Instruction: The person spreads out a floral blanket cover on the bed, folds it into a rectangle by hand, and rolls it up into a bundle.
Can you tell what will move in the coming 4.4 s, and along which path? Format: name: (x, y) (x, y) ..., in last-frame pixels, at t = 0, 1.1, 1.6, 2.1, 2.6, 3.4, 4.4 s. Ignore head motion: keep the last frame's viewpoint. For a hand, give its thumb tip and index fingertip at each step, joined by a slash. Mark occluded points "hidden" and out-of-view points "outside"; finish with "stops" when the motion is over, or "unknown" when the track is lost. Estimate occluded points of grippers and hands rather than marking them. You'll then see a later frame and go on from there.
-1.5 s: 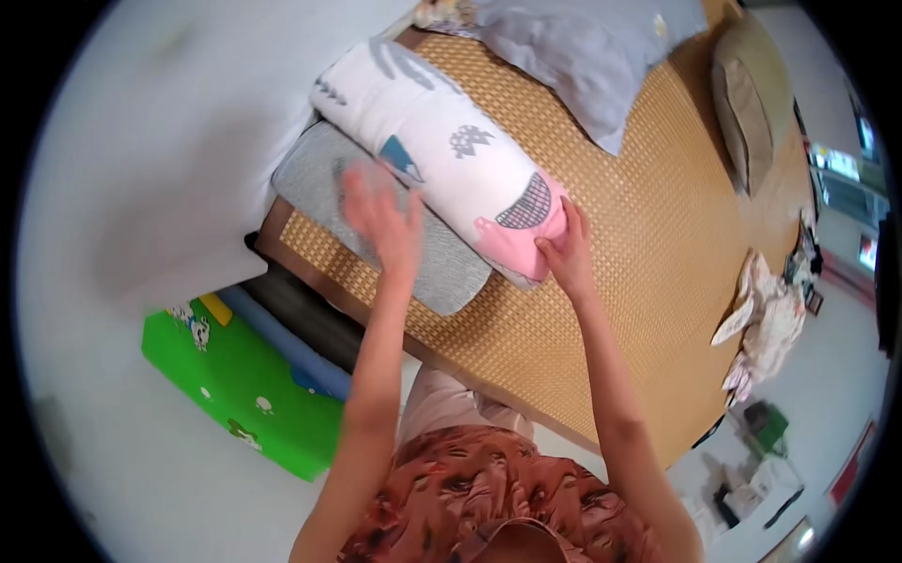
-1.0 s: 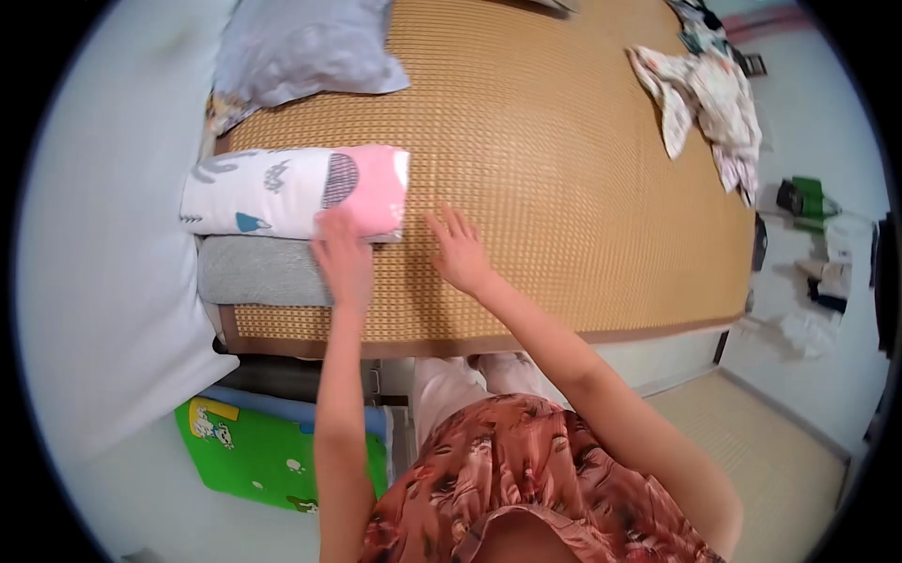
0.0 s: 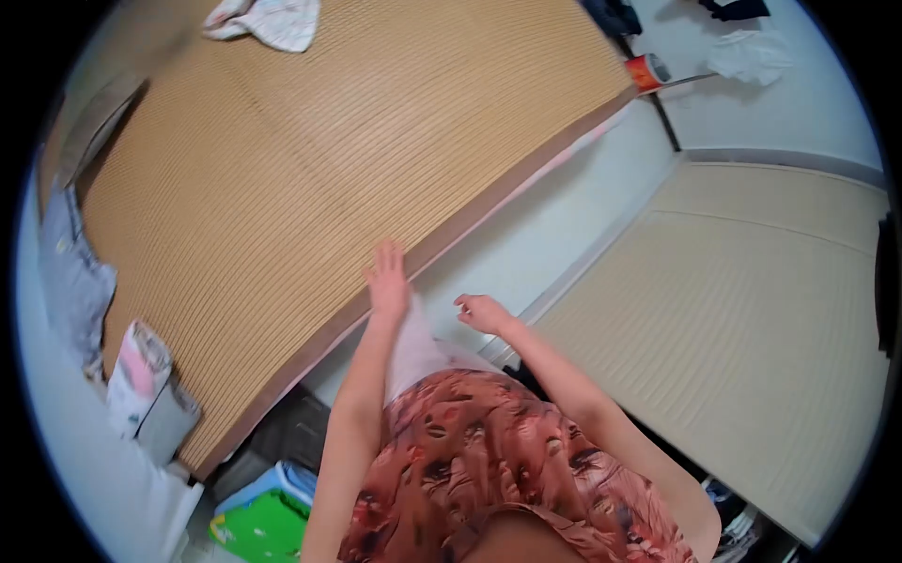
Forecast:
pink floral blanket cover: outside outside outside outside (477, 16) (580, 26) (524, 36)
cream striped blanket: (268, 20) (268, 20) (268, 20) (268, 20) (268, 20) (268, 20) outside
left hand: (404, 279)/(397, 248) (549, 156)/(548, 132) (529, 113)/(523, 98) (458, 70)/(419, 45) (474, 37)/(449, 43) (614, 83)/(600, 80) outside
right hand: (460, 317)/(458, 304) (602, 112)/(609, 124) (615, 121)/(619, 125) outside (566, 96)/(566, 98) (627, 70)/(607, 53) (580, 78)/(577, 75)

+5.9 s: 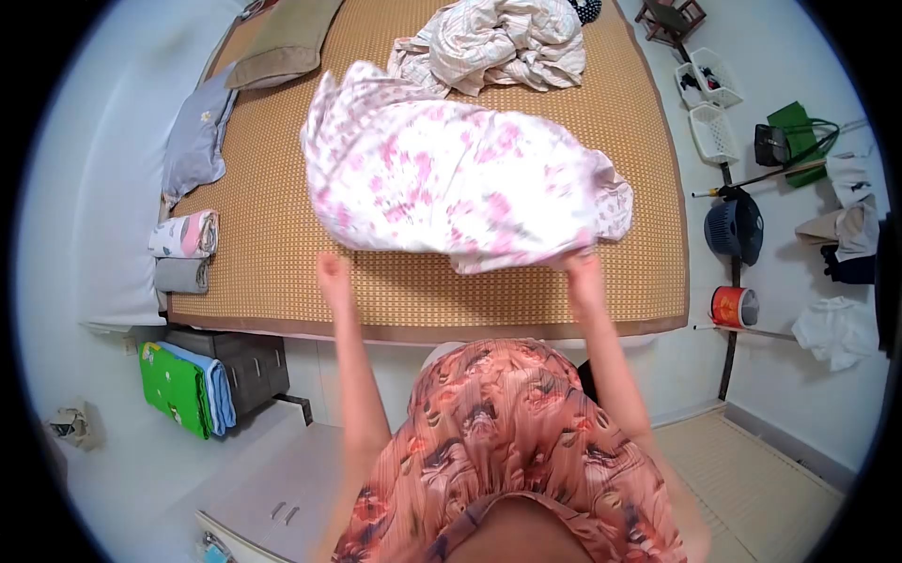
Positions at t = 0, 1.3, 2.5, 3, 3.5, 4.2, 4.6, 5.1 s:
pink floral blanket cover: (451, 180) (413, 198) (411, 204) (451, 220) (434, 149) (400, 200) (410, 207) (406, 206)
left hand: (344, 259)/(333, 250) (462, 320)/(471, 317) (451, 311)/(473, 275) (392, 222)/(396, 221) (328, 205)/(331, 189) (390, 246)/(379, 219) (408, 271)/(397, 246) (413, 262)/(402, 225)
right hand: (563, 252)/(558, 236) (520, 238)/(516, 233) (517, 297)/(527, 279) (627, 261)/(632, 242) (597, 229)/(604, 210) (545, 296)/(539, 286) (567, 319)/(565, 313) (570, 331)/(569, 330)

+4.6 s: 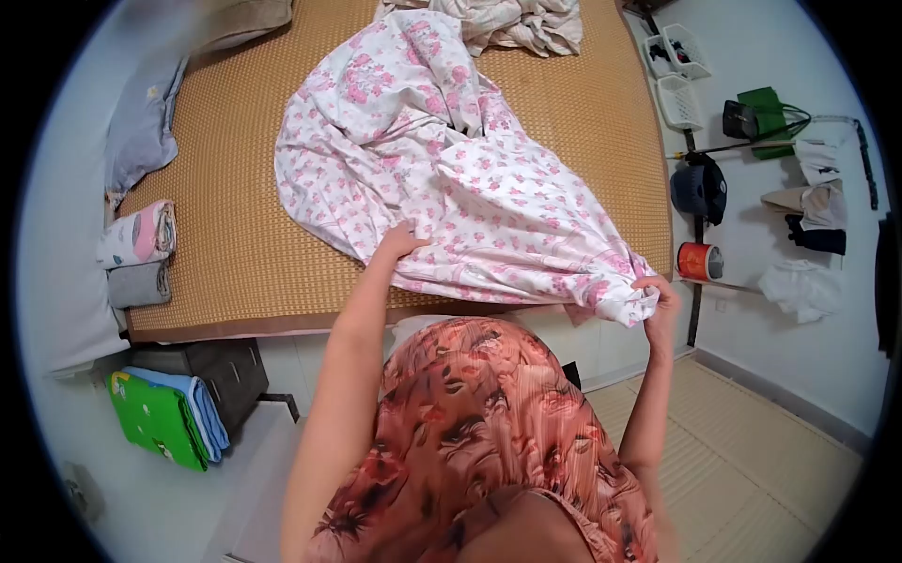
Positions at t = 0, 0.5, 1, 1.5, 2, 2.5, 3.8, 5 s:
pink floral blanket cover: (444, 176) (454, 176) (483, 100) (518, 156) (538, 197) (494, 206) (628, 237) (524, 256)
left hand: (425, 246)/(405, 218) (435, 235)/(415, 196) (244, 9)/(258, 11) (499, 240)/(486, 229) (484, 259)/(487, 245) (384, 294)/(387, 289) (557, 311)/(560, 279) (409, 386)/(405, 375)
right hand: (635, 291)/(635, 286) (672, 306)/(672, 305) (718, 192)/(720, 182) (609, 270)/(611, 239) (689, 269)/(684, 265) (712, 236)/(706, 234) (586, 311)/(579, 293) (687, 252)/(678, 237)

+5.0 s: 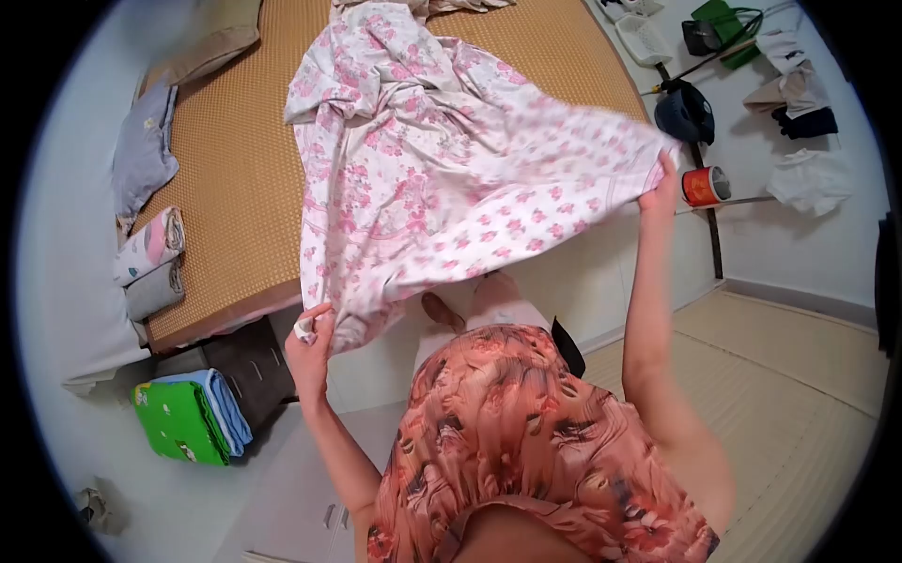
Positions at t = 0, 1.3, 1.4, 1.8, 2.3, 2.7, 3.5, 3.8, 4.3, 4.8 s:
pink floral blanket cover: (430, 169) (398, 175) (401, 179) (372, 204) (364, 217) (411, 197) (435, 183) (442, 180) (495, 180) (495, 185)
left hand: (328, 318)/(328, 309) (496, 304)/(494, 301) (500, 302)/(499, 301) (503, 298)/(464, 246) (461, 297)/(458, 280) (435, 275)/(424, 261) (526, 256)/(525, 237) (527, 289)/(529, 266) (505, 302)/(510, 289) (461, 286)/(457, 277)
right hand: (657, 150)/(646, 139) (485, 253)/(474, 236) (482, 271)/(474, 258) (520, 252)/(515, 251) (489, 272)/(486, 277) (522, 257)/(518, 257) (572, 254)/(574, 261) (581, 255)/(569, 261) (669, 199)/(659, 193) (701, 186)/(707, 177)

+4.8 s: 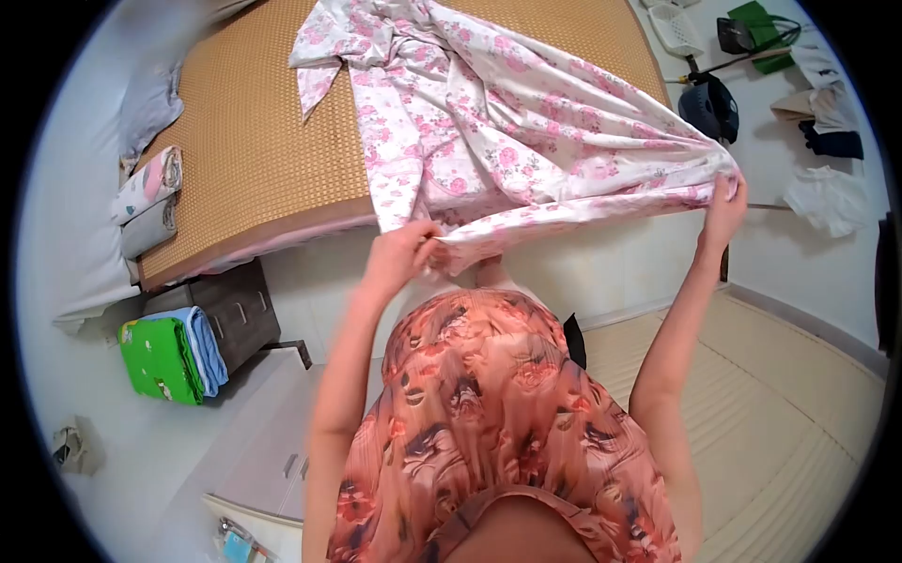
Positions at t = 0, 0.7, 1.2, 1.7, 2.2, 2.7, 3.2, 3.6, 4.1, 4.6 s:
pink floral blanket cover: (486, 134) (474, 121) (514, 136) (504, 103) (502, 132) (565, 158) (596, 157) (596, 152) (573, 138) (586, 173)
left hand: (437, 242)/(434, 231) (371, 272)/(377, 236) (417, 176)/(430, 182) (569, 212)/(556, 231) (442, 134)/(448, 133) (422, 209)/(432, 204) (647, 254)/(647, 241) (636, 204)/(627, 211) (632, 245)/(628, 248) (580, 195)/(582, 202)
right hand: (723, 173)/(732, 165) (691, 147)/(676, 145) (690, 164)/(667, 158) (650, 184)/(664, 166) (730, 215)/(724, 193) (708, 254)/(705, 247) (714, 302)/(707, 290) (692, 272)/(698, 263) (673, 265)/(671, 249) (724, 297)/(718, 288)

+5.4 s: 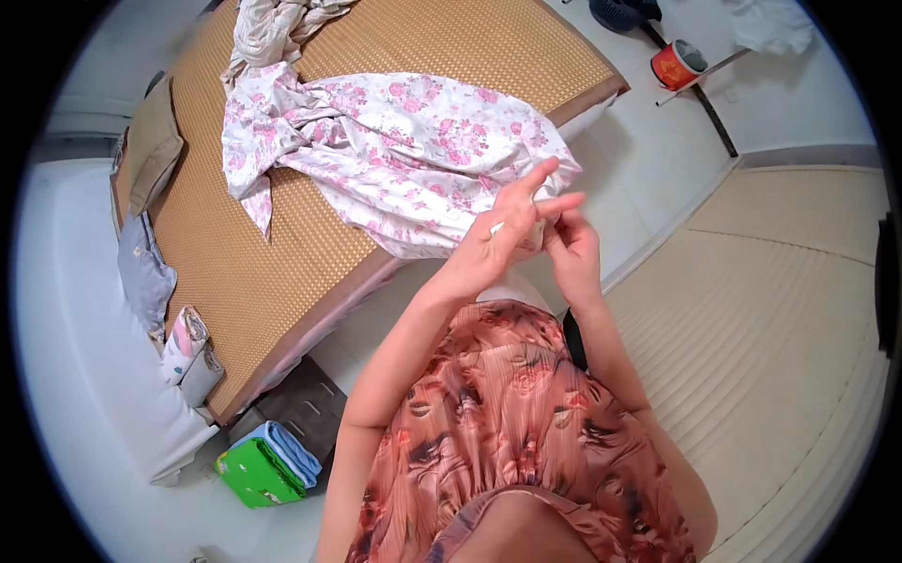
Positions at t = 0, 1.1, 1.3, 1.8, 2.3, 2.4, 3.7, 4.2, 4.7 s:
pink floral blanket cover: (402, 155) (389, 143) (381, 139) (414, 159) (407, 153) (402, 152) (327, 153) (279, 141) (273, 90)
left hand: (530, 200)/(570, 197) (453, 267)/(475, 263) (465, 270)/(486, 267) (429, 254)/(454, 241) (488, 198)/(537, 185) (465, 190)/(485, 184) (345, 268)/(345, 253) (353, 184)/(354, 170) (324, 139)/(321, 131)
right hand: (542, 220)/(535, 207) (525, 283)/(516, 279) (508, 281)/(502, 275) (655, 382)/(645, 376) (607, 525)/(582, 505) (669, 539)/(660, 529) (497, 191)/(497, 184) (394, 161)/(394, 146) (374, 114)/(355, 99)

